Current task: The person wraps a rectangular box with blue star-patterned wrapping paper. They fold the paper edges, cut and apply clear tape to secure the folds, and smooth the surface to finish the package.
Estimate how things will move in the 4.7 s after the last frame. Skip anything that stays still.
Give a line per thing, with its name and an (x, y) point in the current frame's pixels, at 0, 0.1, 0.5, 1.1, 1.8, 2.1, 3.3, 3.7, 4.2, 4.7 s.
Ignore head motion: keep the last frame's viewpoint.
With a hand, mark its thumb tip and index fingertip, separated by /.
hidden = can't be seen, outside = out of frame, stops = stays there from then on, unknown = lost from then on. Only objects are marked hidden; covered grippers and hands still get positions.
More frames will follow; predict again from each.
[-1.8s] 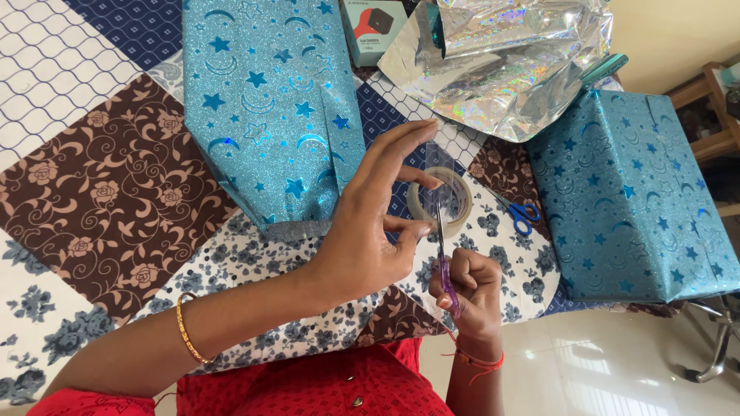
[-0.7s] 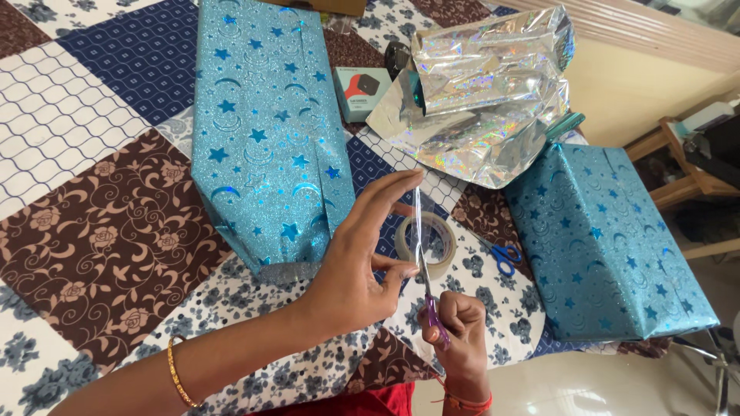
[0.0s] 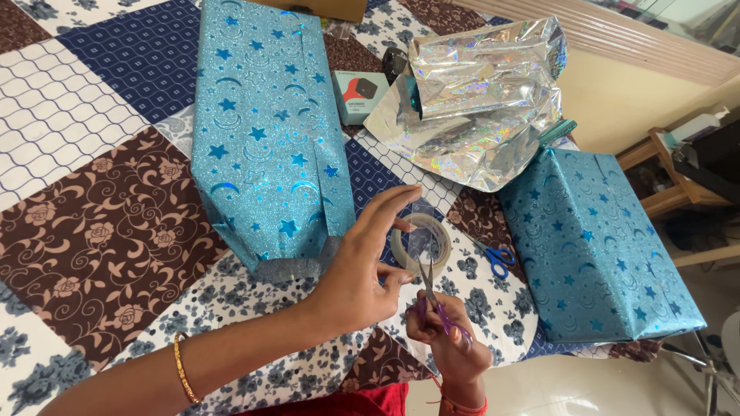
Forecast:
purple-handled scissors: (434, 300) (432, 299) (428, 305) (489, 302) (497, 290) (489, 299) stops
strip of clear tape: (422, 225) (422, 225) (417, 234) (417, 226) (412, 221) (409, 220) (411, 232) (412, 238) (414, 233) (416, 227)
strip of clear tape: hidden hidden hidden hidden hidden hidden (398, 221) (403, 253) (401, 260) (402, 263)
left hand: (393, 273)/(424, 192) (395, 275)/(423, 191) (398, 278)/(425, 195) (394, 274)/(424, 188) (401, 277)/(421, 182) (400, 277)/(416, 181) (404, 277)/(409, 184) (393, 283)/(414, 191) (398, 285)/(412, 193) (399, 289)/(415, 200)
right hand: (458, 333)/(417, 312) (456, 332)/(421, 315) (446, 344)/(427, 330) (479, 321)/(513, 311) (493, 306)/(521, 300) (532, 272)/(523, 253) (424, 256)/(456, 251) (424, 249)/(454, 244) (423, 238)/(444, 219) (426, 232)/(443, 210)

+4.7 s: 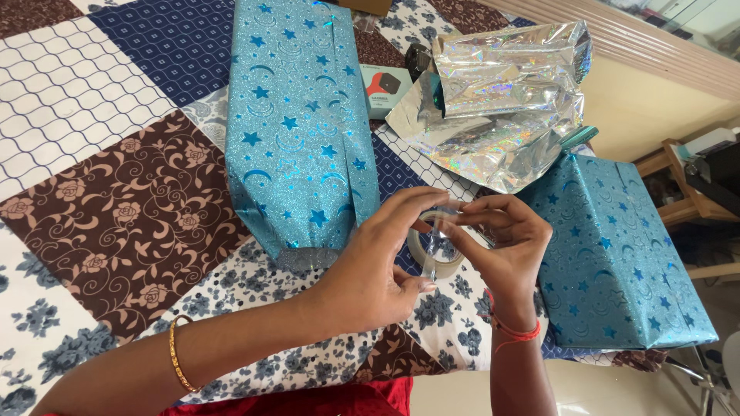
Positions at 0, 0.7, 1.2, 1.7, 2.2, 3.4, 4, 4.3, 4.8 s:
strip of clear tape: (443, 222) (455, 221) (464, 203) (503, 156) (479, 204) (461, 226) (460, 228) (469, 225) (447, 257)
strip of clear tape: (430, 257) (437, 253) (442, 249) (433, 292) (441, 287) (427, 280) (431, 281) (436, 273) (435, 264)
left hand: (424, 283)/(448, 194) (428, 291)/(453, 204) (421, 289)/(457, 211) (418, 322)/(466, 255) (422, 338)/(460, 247) (427, 327)/(440, 240) (427, 330)/(443, 241) (431, 323)/(446, 233) (432, 312)/(440, 214)
right hand: (449, 227)/(468, 206) (460, 209)/(476, 197) (475, 186)/(492, 177) (515, 141)/(527, 132) (491, 189)/(490, 183) (470, 217)/(476, 203) (468, 218)/(479, 208) (478, 214)/(497, 201) (456, 258)/(462, 248)

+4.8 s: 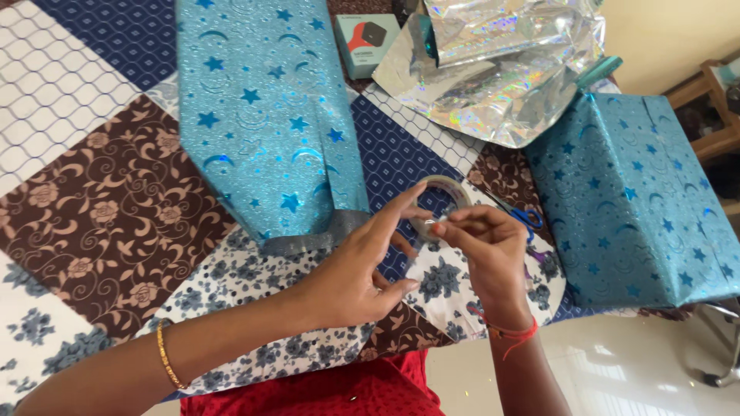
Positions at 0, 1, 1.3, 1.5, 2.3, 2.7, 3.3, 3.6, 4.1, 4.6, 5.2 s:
left hand: (415, 287)/(416, 182) (236, 189)/(190, 107) (212, 175)/(146, 95) (170, 167)/(110, 93) (239, 178)/(154, 66) (253, 177)/(170, 74) (280, 185)/(167, 98) (284, 182)/(172, 102) (286, 191)/(181, 110) (287, 178)/(182, 106) (278, 186)/(256, 171)
right hand: (443, 227)/(449, 216) (350, 164)/(394, 86) (386, 145)/(420, 90) (355, 167)/(385, 96) (310, 172)/(360, 72) (284, 171)/(339, 62) (279, 167)/(334, 99) (282, 158)/(332, 96) (289, 154)/(336, 94) (284, 158)/(336, 97) (307, 232)/(326, 157)

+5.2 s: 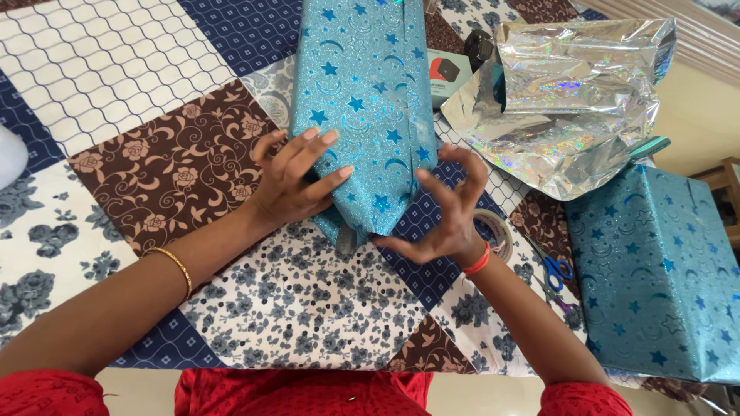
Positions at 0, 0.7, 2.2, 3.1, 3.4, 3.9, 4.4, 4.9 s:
strip of clear tape: hidden (448, 144) (478, 139) hidden hidden hidden hidden hidden
left hand: (350, 187)/(345, 169) (348, 182)/(367, 174) (337, 214)/(360, 169) (320, 170)/(333, 168) (313, 160)/(326, 161) (319, 178)/(363, 188) (322, 188)/(375, 196) (305, 185)/(320, 189)
right hand: (380, 235)/(422, 170) (457, 166)/(494, 146) (414, 184)/(482, 149) (401, 172)/(468, 139) (399, 173)/(474, 131) (392, 180)/(458, 129) (398, 167)/(465, 116) (395, 176)/(419, 193)

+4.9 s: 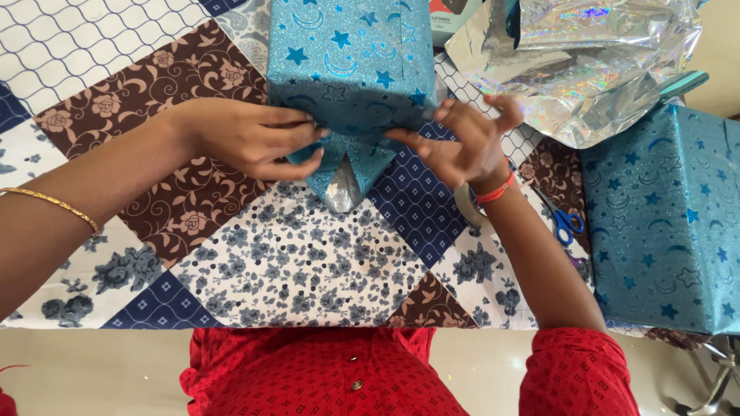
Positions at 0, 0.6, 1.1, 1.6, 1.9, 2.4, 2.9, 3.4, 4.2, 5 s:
strip of clear tape: hidden (398, 159) (400, 185) hidden hidden hidden hidden hidden hidden hidden
left hand: (297, 145)/(313, 149) (305, 202)/(311, 150) (306, 186)/(325, 157) (304, 188)/(311, 147) (302, 187)/(308, 150) (306, 184)/(316, 151) (314, 172)/(300, 152) (316, 145)/(322, 129) (326, 126)/(317, 127) (329, 120)/(317, 124)
right hand: (394, 133)/(420, 152) (383, 194)/(384, 174) (388, 197)/(389, 194) (406, 277)/(419, 271) (424, 179)/(420, 147) (420, 144)/(402, 136) (396, 187)/(412, 130) (395, 158)/(405, 144) (382, 175)/(405, 140) (388, 145)/(399, 137)

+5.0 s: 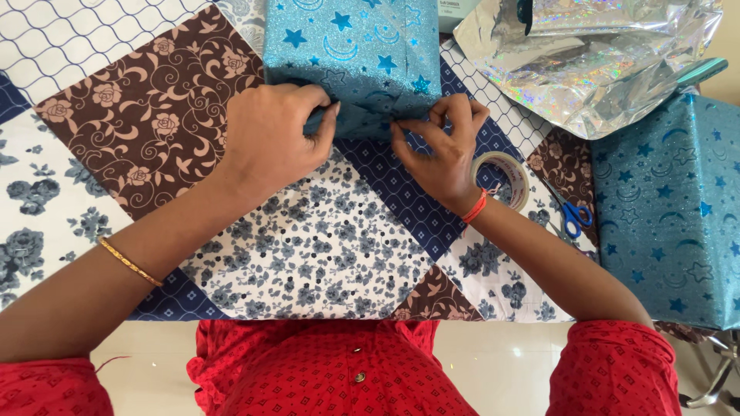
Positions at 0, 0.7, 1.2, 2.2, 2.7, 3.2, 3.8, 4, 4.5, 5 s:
box in blue star-patterned wrapping paper: (351, 50) (354, 50) (355, 50) (365, 38) (366, 49) (368, 48) (372, 52) (374, 52) (369, 53) (367, 50)
strip of clear tape: hidden hidden hidden hidden (415, 133) (406, 123) (407, 119) (412, 117) (412, 119) (411, 130)
left hand: (333, 107)/(320, 111) (321, 122)/(303, 112) (318, 112)/(308, 110) (309, 108)/(380, 114) (304, 124)/(382, 113) (349, 103)/(394, 115) (354, 98)/(407, 119) (352, 103)/(406, 119) (372, 124)/(385, 119) (356, 115)/(333, 110)
right hand: (393, 134)/(404, 125) (396, 131)/(418, 130) (403, 124)/(444, 131) (403, 131)/(453, 106) (420, 143)/(480, 118) (401, 127)/(460, 116) (405, 120)/(463, 116) (404, 121)/(459, 123) (399, 121)/(453, 126) (393, 134)/(452, 133)

